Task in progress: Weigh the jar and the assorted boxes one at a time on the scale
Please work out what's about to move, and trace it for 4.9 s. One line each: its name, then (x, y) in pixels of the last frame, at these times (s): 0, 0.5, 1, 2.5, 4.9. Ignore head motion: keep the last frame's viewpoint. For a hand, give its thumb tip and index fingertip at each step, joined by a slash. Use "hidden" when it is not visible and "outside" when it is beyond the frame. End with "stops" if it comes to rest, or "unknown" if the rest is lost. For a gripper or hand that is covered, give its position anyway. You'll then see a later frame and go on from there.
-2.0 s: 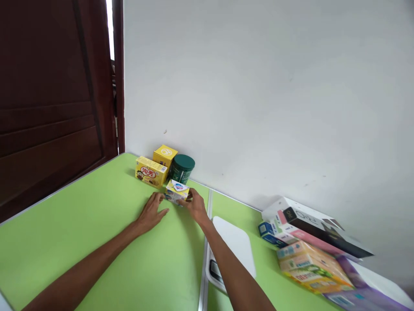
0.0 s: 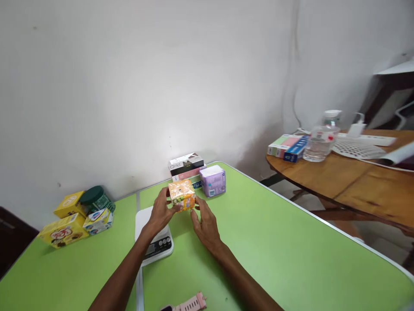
orange tissue pack: (182, 195) (144, 217) (148, 218) (99, 239) (55, 250)
left hand: (180, 205)/(175, 190) (143, 227)/(139, 212) (124, 231)/(128, 223) (103, 258)/(82, 248) unknown
right hand: (193, 209)/(191, 195) (157, 228)/(152, 214) (170, 220)/(174, 210) (100, 250)/(112, 231) (224, 175)/(213, 181)

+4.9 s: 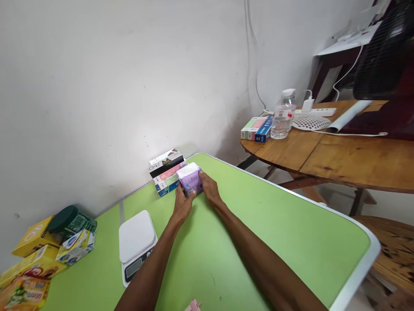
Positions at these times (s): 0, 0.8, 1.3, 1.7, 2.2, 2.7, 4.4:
purple tissue pack: (190, 179) (123, 234) (131, 232) (131, 232) (120, 240) (53, 284) (47, 280)
right hand: (201, 171)/(193, 178) (133, 235)/(132, 219) (153, 221)/(153, 218) (155, 222)/(156, 219) (135, 249)/(136, 232) (58, 292)/(67, 267) (192, 163)/(193, 161)

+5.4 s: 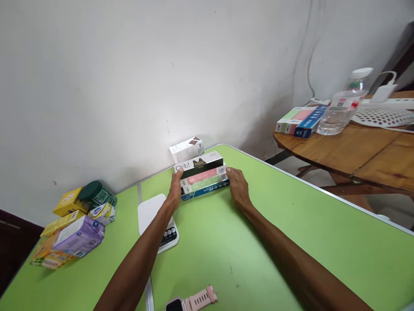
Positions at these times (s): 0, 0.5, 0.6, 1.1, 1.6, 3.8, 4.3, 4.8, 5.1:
long black and white box: (199, 164) (208, 171) (210, 172) (166, 194) (151, 220) (68, 275) (56, 283) stops
pink toothpaste box: (202, 176) (211, 181) (211, 181) (211, 181) (211, 181) (211, 181) (211, 181) (211, 179) (198, 178)
light green toothpaste box: (204, 183) (213, 191) stops
blue toothpaste box: (205, 190) (216, 199) stops
right hand: (229, 169)/(221, 170) (237, 177)/(230, 163) (236, 178)/(230, 163) (194, 210)/(191, 180) (167, 221)/(165, 206) unknown

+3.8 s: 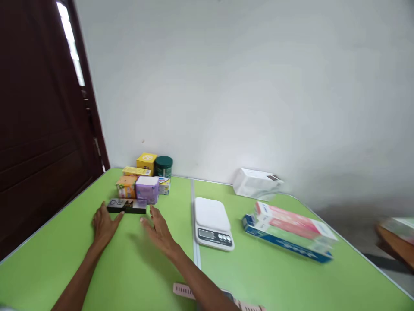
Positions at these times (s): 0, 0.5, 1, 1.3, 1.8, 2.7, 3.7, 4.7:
pink toothpaste box: (294, 223) (294, 223) (299, 222) (295, 213) (215, 209) (214, 213) (215, 216) (126, 201)
left hand: (121, 210)/(106, 202) (201, 218)/(187, 197) (292, 232)/(266, 204) (288, 225)/(256, 197) (204, 219)/(188, 200) (196, 223)/(185, 206) (205, 233)/(189, 208) (118, 206)/(98, 200)

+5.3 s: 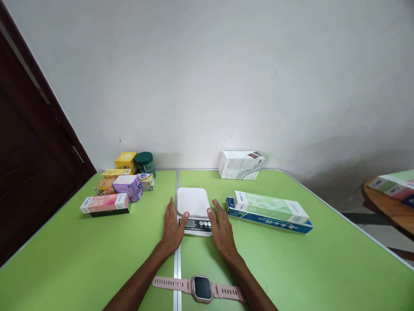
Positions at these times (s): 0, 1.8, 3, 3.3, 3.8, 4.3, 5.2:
light green toothpaste box: (270, 206) (270, 206) (107, 199) stops
blue toothpaste box: (269, 219) (269, 219) (269, 219) (269, 219) (269, 219) (265, 213) (193, 201)
left hand: (186, 212)/(173, 198) (166, 204)/(158, 195) (94, 206)/(84, 199) (93, 205)/(82, 201) (129, 218)/(108, 202) (257, 212)/(227, 198) (175, 204)/(163, 193)
right hand: (209, 210)/(212, 201) (223, 208)/(220, 203) (127, 204)/(135, 192) (113, 204)/(124, 193) (231, 219)/(239, 202) (308, 220)/(309, 217) (221, 212)/(224, 198)

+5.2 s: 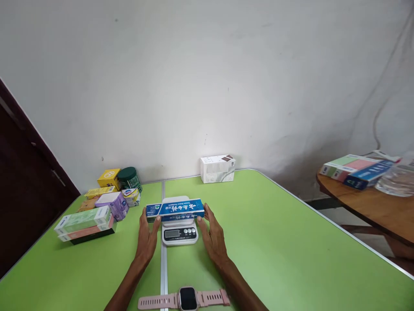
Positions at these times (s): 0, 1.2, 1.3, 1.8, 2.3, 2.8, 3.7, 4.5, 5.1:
blue toothpaste box: (175, 210) (175, 210) (175, 210) (173, 211) (91, 206) (85, 212) (81, 210) stops
white carton with brown picture: (217, 168) (217, 168) (217, 168) (217, 168) (217, 168) (217, 168) (217, 168) (238, 188) (177, 198)
left hand: (157, 215)/(147, 206) (144, 217)/(144, 212) (146, 217)/(144, 211) (149, 218)/(142, 208) (57, 214)/(50, 213) (60, 220)/(42, 221) (211, 176)/(197, 165) (230, 196)/(217, 185) (168, 206)/(161, 195)
right hand: (199, 217)/(203, 203) (213, 212)/(209, 207) (210, 211)/(207, 205) (198, 216)/(201, 208) (105, 208)/(113, 197) (99, 220)/(109, 203) (238, 174)/(240, 172) (260, 190)/(251, 193) (198, 205)/(195, 198)

